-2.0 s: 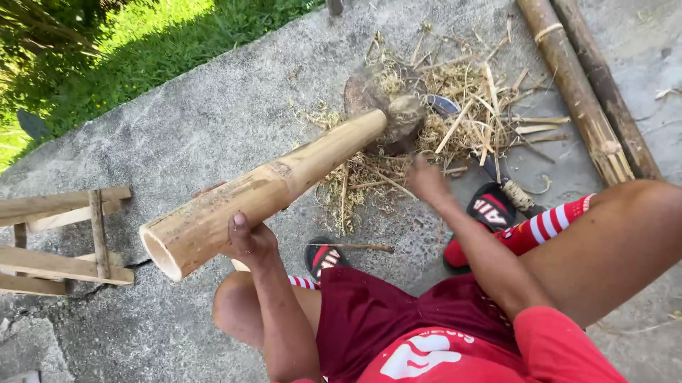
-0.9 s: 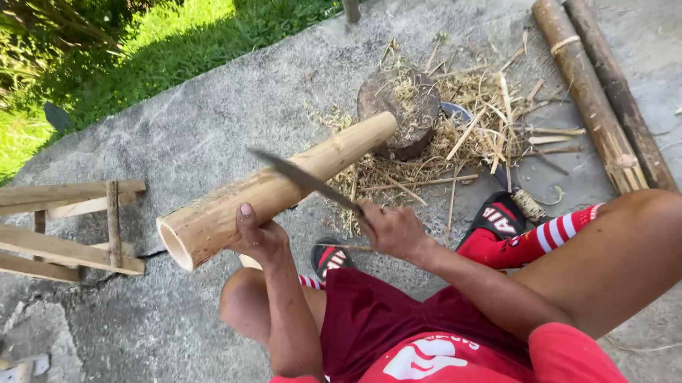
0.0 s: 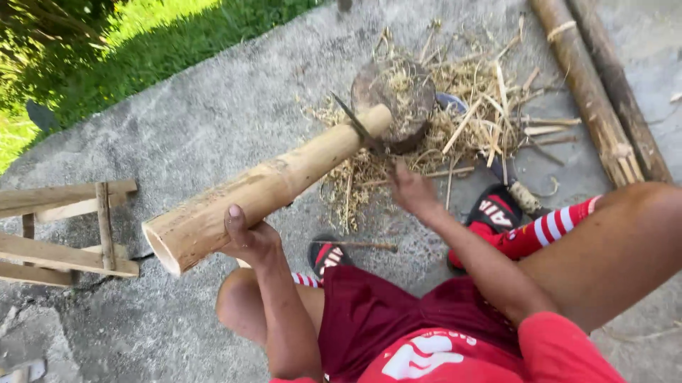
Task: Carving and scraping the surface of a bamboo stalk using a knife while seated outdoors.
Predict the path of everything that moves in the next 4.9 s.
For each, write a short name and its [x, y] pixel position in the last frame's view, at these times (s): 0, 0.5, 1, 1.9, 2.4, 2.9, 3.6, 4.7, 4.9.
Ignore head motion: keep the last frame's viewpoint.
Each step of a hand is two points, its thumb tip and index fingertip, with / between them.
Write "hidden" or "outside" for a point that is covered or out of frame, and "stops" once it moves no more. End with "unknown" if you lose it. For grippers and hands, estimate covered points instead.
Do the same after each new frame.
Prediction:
long knife with brown handle: [369, 139] [384, 137] [358, 153] [369, 141] [366, 155] [402, 152] [357, 156] [353, 156] [401, 142]
left hand: [236, 211]/[191, 209] [235, 211]/[193, 203] [232, 207]/[190, 205] [241, 213]/[203, 201] [235, 210]/[195, 198] [225, 210]/[191, 205] [241, 212]/[194, 220] [231, 212]/[185, 217] [228, 215]/[188, 216]
right hand: [389, 174]/[395, 172] [402, 168]/[409, 172] [381, 182]/[385, 180] [391, 177]/[395, 168] [387, 183]/[393, 179] [400, 177]/[409, 169] [380, 189]/[385, 193] [386, 185]/[388, 180] [407, 170]/[411, 172]

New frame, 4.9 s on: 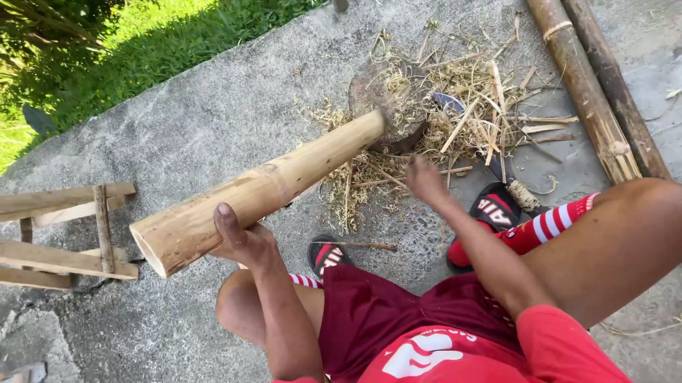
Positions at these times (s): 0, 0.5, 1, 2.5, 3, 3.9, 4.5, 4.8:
pale scraped bamboo tube: [261, 189] [266, 186] [263, 182] [305, 120] [275, 144] [272, 150] [271, 176] [272, 179]
long knife with brown handle: [400, 138] [347, 152] [365, 145] [398, 151] [400, 151] [373, 130] [376, 132] [343, 154]
left hand: [225, 212]/[185, 213] [229, 206]/[192, 211] [223, 203]/[184, 210] [335, 141]/[299, 112] [285, 152]/[228, 140] [241, 161]/[185, 156] [240, 207]/[195, 181] [240, 214]/[187, 188]
right hand: [406, 166]/[410, 168] [373, 188]/[376, 192] [383, 178]/[388, 177] [360, 161]/[382, 115] [381, 202]/[380, 184] [396, 172]/[398, 163] [392, 159]/[397, 167] [377, 177]/[379, 181]

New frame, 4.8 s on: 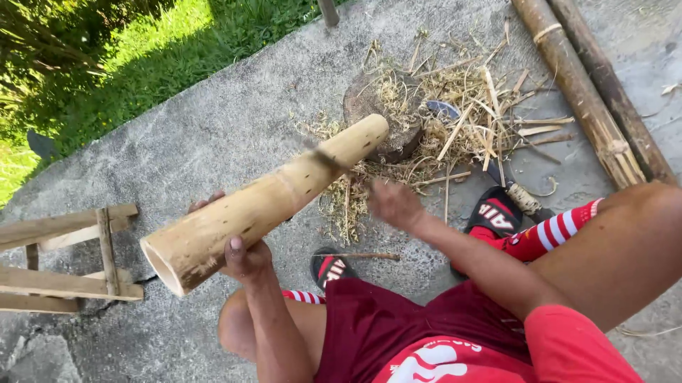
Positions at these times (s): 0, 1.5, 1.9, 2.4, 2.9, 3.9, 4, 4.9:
pale scraped bamboo tube: [266, 200] [266, 199] [263, 203] [258, 200] [262, 197] [277, 192] [278, 195] [284, 196]
long knife with brown handle: [339, 167] [360, 155] [385, 145] [393, 146] [362, 152] [379, 144] [358, 147] [336, 170]
left hand: [235, 238]/[180, 213] [231, 226]/[187, 214] [228, 232]/[190, 216] [219, 227]/[179, 216] [226, 222]/[192, 207] [225, 228]/[181, 201] [233, 231]/[188, 204] [251, 231]/[199, 210]
right hand: [374, 188]/[376, 192] [382, 180]/[385, 186] [411, 181]/[414, 177] [406, 164]/[405, 186] [384, 180]/[385, 184] [381, 185]/[391, 155] [364, 188]/[378, 149] [365, 208]/[365, 190]

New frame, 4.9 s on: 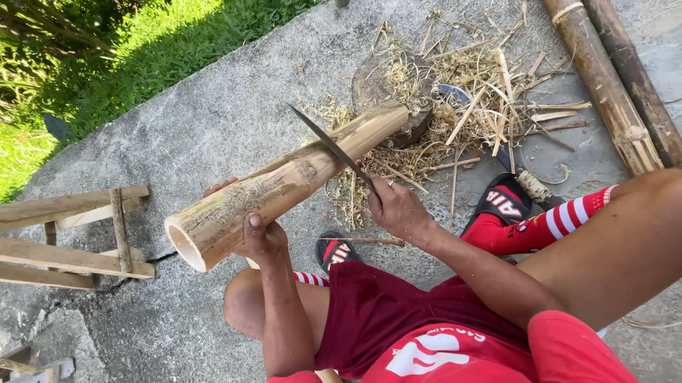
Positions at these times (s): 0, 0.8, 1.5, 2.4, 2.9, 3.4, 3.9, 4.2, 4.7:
long knife with brown handle: [341, 154] [364, 144] [381, 134] [397, 126] [412, 130] [354, 157] [382, 145] [368, 146] [357, 147]
left hand: [255, 216]/[204, 195] [243, 212]/[192, 196] [248, 209]/[198, 189] [252, 215]/[188, 199] [247, 211]/[198, 189] [253, 221]/[187, 201] stops
right hand: [371, 193]/[370, 175] [387, 175]/[391, 177] [404, 167]/[405, 174] [420, 159]/[421, 163] [425, 162]/[428, 170] [389, 184]/[392, 184] [407, 167]/[409, 161] [406, 168]/[409, 172] [399, 173]/[400, 174]

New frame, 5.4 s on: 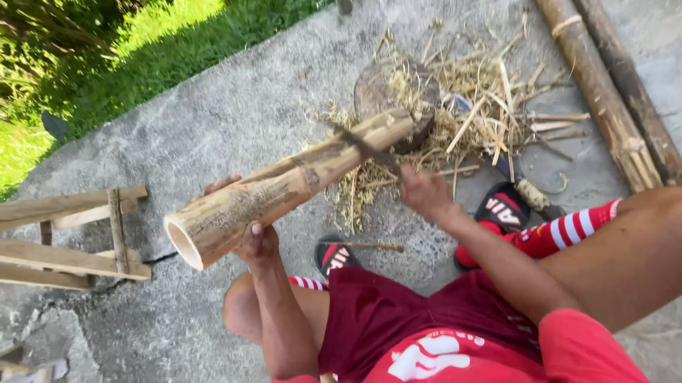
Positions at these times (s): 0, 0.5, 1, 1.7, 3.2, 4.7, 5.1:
pale scraped bamboo tube: [290, 183] [288, 183] [283, 180] [284, 189] [285, 186] [281, 174] [274, 179]
long knife with brown handle: [368, 149] [417, 134] [406, 154] [367, 154] [365, 146] [377, 143] [406, 147]
left hand: [258, 223]/[192, 197] [259, 223]/[194, 197] [245, 212]/[191, 205] [256, 219]/[198, 197] [262, 213]/[207, 206] [303, 174]/[245, 180] [311, 168]/[276, 164]
right hand: [405, 167]/[410, 166] [432, 165]/[436, 167] [405, 176]/[408, 148] [389, 187]/[389, 174] [391, 189]/[394, 187] [401, 184]/[404, 183] [417, 180]/[422, 172]

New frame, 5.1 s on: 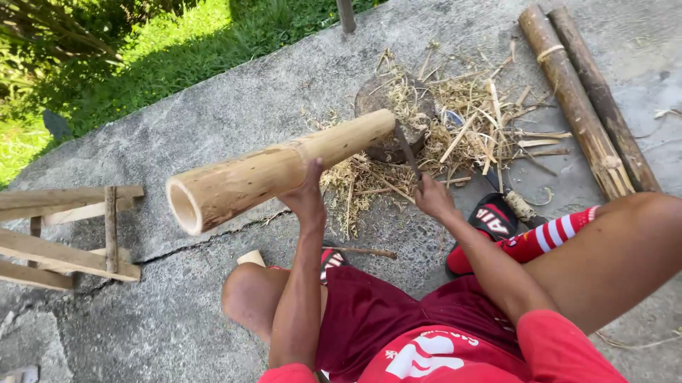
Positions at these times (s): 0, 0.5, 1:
pale scraped bamboo tube: [282, 168] [279, 151] [376, 132]
long knife with brown handle: [408, 152] [401, 214] [418, 220]
left hand: [318, 159]/[285, 155] [313, 174]/[247, 153] [377, 178]/[345, 139]
right hand: [417, 186]/[422, 179] [429, 233]/[422, 218] [556, 183]/[577, 160]

